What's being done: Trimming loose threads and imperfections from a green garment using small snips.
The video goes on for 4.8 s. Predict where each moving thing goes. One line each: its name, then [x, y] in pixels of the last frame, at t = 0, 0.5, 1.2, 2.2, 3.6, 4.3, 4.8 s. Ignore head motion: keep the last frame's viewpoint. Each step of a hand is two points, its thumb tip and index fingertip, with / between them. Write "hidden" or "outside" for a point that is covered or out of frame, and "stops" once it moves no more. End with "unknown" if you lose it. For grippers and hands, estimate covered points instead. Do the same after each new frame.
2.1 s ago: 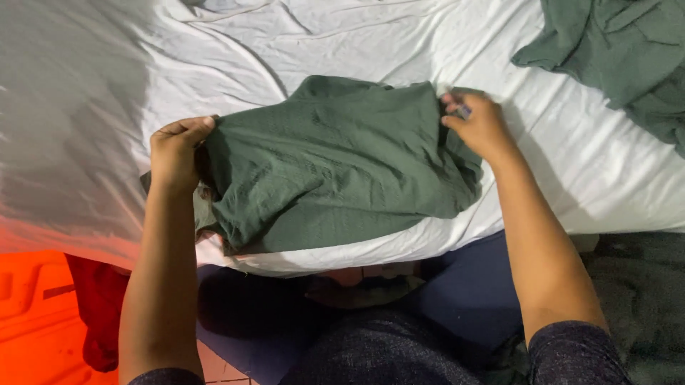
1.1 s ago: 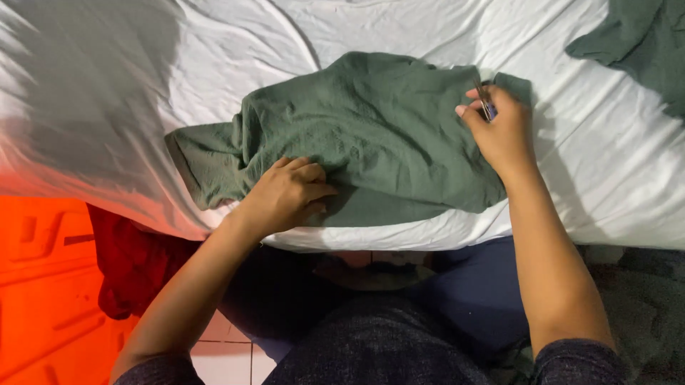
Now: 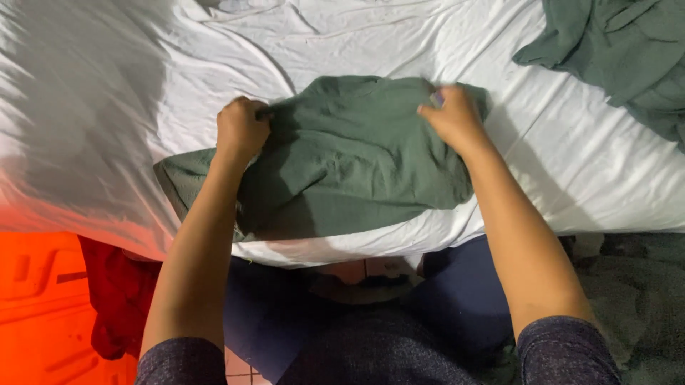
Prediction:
green shirt: [348, 158] [349, 60] [356, 143] outside [587, 26] stops
green shirt: hidden hidden hidden hidden [684, 265] [502, 103] [361, 89]
small thread snips: [437, 98] [431, 111] [422, 130] hidden outside outside [505, 189]
left hand: [262, 112]/[263, 105] [175, 21]/[162, 48] [300, 165]/[294, 126] outside [608, 255]/[610, 234] [395, 20]/outside [203, 0]/outside

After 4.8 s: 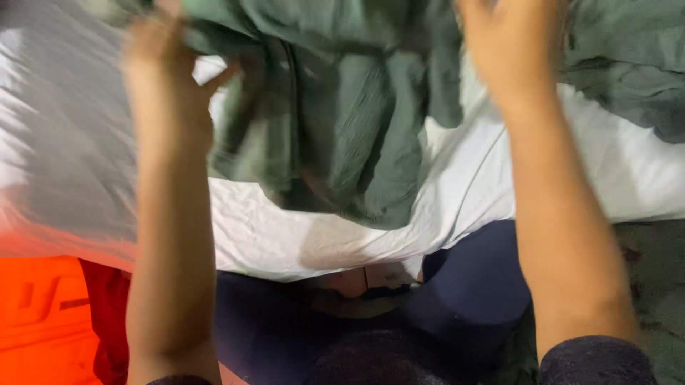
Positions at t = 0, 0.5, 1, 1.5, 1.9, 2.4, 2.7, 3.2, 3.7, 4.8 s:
green shirt: [332, 96] [332, 119] [309, 115] [294, 109] [297, 121] [304, 115] [312, 117] [327, 126] [338, 141] [304, 98]
small thread snips: [479, 182] [386, 170] [410, 140] [417, 151] [408, 158] [487, 150] [427, 165] [402, 175] [446, 138] [367, 188]
left hand: [178, 26]/[173, 7] [286, 162]/[286, 158] [178, 144]/[165, 134] [138, 161]/[125, 144] [142, 158]/[97, 143] [151, 158]/[106, 132] [186, 140]/[163, 104] [332, 192]/[331, 184] [274, 159]/[257, 141] [322, 204]/[330, 195]

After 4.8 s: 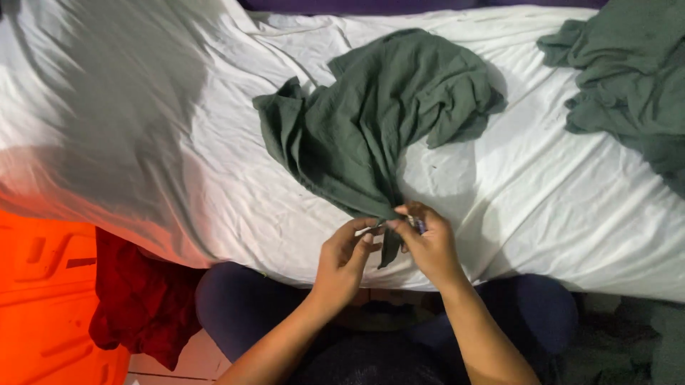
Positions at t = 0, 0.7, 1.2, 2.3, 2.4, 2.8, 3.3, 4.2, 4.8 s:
green shirt: [369, 118] [380, 150] [406, 151] [407, 157] [400, 171] [389, 154] [386, 152] [396, 161] [388, 156]
small thread snips: [412, 222] [431, 250] [513, 170] [428, 199] [442, 182] [515, 95] [487, 187] [502, 114] [472, 199]
left hand: [368, 234]/[375, 224] [316, 193]/[321, 186] [319, 173]/[311, 152] [336, 202]/[357, 187] [322, 207]/[350, 191] [309, 110]/[296, 77] [309, 146]/[309, 145] [331, 84]/[335, 96] [337, 160]/[339, 144]
right hand: [393, 220]/[398, 212] [411, 264]/[420, 228] [468, 169]/[482, 161] [408, 218]/[416, 192] [421, 227]/[421, 193] [480, 119]/[511, 103] [466, 184]/[476, 173] [466, 123]/[478, 109] [460, 199]/[467, 193]

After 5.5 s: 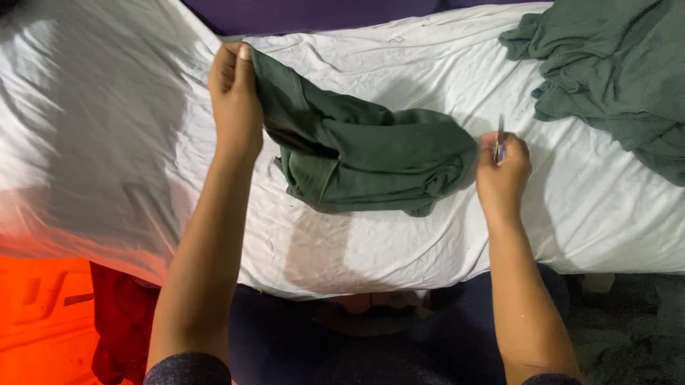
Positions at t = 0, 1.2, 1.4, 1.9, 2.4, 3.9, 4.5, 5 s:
green shirt: [359, 150] [373, 165] [377, 164] [358, 134] [359, 169] stops
small thread snips: [500, 143] [443, 121] [475, 110] [528, 143] [394, 230] [426, 179] [424, 131] [401, 169]
left hand: [246, 48]/[255, 63] [339, 185]/[335, 169] [321, 124]/[315, 133] [229, 52]/[238, 62] [262, 151]/[259, 134] [322, 161]/[315, 152] [337, 215]/[338, 221] [325, 183]/[322, 176]
right hand: [483, 149]/[477, 143] [432, 117]/[435, 130] [427, 114]/[453, 115] [499, 133]/[502, 128] [388, 226]/[377, 222] [402, 171]/[416, 167] [406, 140]/[407, 146] [379, 175]/[387, 159]

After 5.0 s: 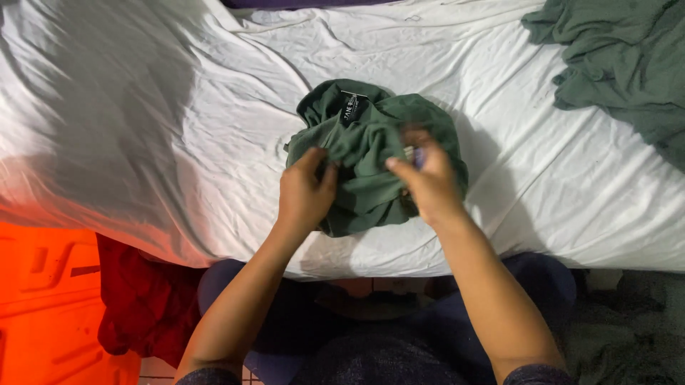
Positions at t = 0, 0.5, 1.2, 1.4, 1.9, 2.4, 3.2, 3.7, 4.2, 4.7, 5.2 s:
green shirt: [372, 155] [374, 153] [377, 152] [374, 156] [417, 150] [412, 156] [432, 179] [437, 92] [334, 139] [339, 139] [331, 143]
small thread snips: [412, 153] [424, 180] [420, 154] [444, 153] [614, 129] [655, 148] [614, 194] [542, 205] [487, 213] [444, 136] [433, 147]
left hand: [333, 165]/[331, 157] [319, 152]/[332, 143] [378, 195]/[368, 181] [360, 159]/[359, 160] [306, 139]/[301, 122] [280, 145]/[281, 151] [349, 137]/[338, 108] [152, 75]/[148, 81] [387, 172]/[363, 157] [338, 168]/[341, 161] [382, 170]/[380, 163]
right hand: [389, 158]/[398, 142] [381, 176]/[397, 158] [403, 148]/[403, 153] [410, 158]/[421, 133] [587, 109]/[609, 94] [615, 126]/[661, 138] [563, 196]/[566, 168] outside [462, 207]/[490, 199] [421, 144]/[425, 140] [412, 150]/[410, 154]

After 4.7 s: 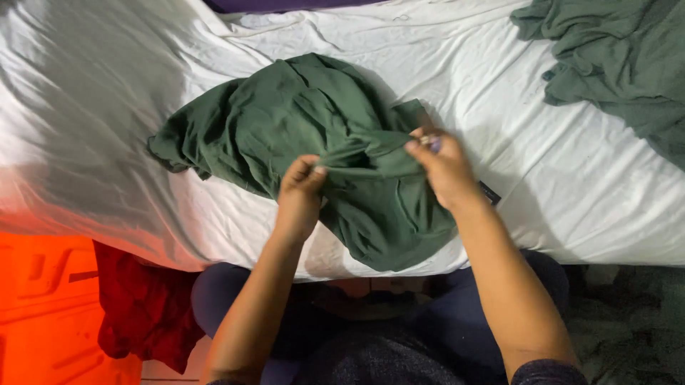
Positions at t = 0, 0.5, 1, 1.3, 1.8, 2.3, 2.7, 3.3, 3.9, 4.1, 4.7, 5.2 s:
green shirt: [326, 144] [317, 148] [313, 135] [327, 147] [317, 149] [315, 152] [312, 148] [311, 144] [311, 145] [310, 143] [351, 158] [332, 132]
small thread snips: [430, 139] [417, 150] [413, 183] [439, 175] [418, 186] [434, 166] [423, 168] [438, 175] [490, 134] [480, 169] [536, 177] [472, 122]
left hand: [326, 172]/[329, 166] [368, 175]/[365, 167] [343, 139]/[350, 142] [318, 146]/[323, 147] [359, 189]/[359, 177] [330, 205]/[336, 173] [363, 183]/[358, 171] [354, 165]/[368, 160] [377, 168]/[377, 168] [370, 151]/[376, 159] [231, 177]/[229, 135] [199, 122]/[189, 152]
right hand: [407, 147]/[412, 142] [397, 154]/[396, 157] [389, 182]/[407, 172] [423, 185]/[415, 172] [397, 189]/[400, 183] [414, 157]/[417, 176] [406, 164]/[407, 170] [411, 169]/[413, 175] [459, 144]/[464, 139] [437, 175]/[460, 145] [492, 176]/[533, 142] [462, 128]/[462, 119]

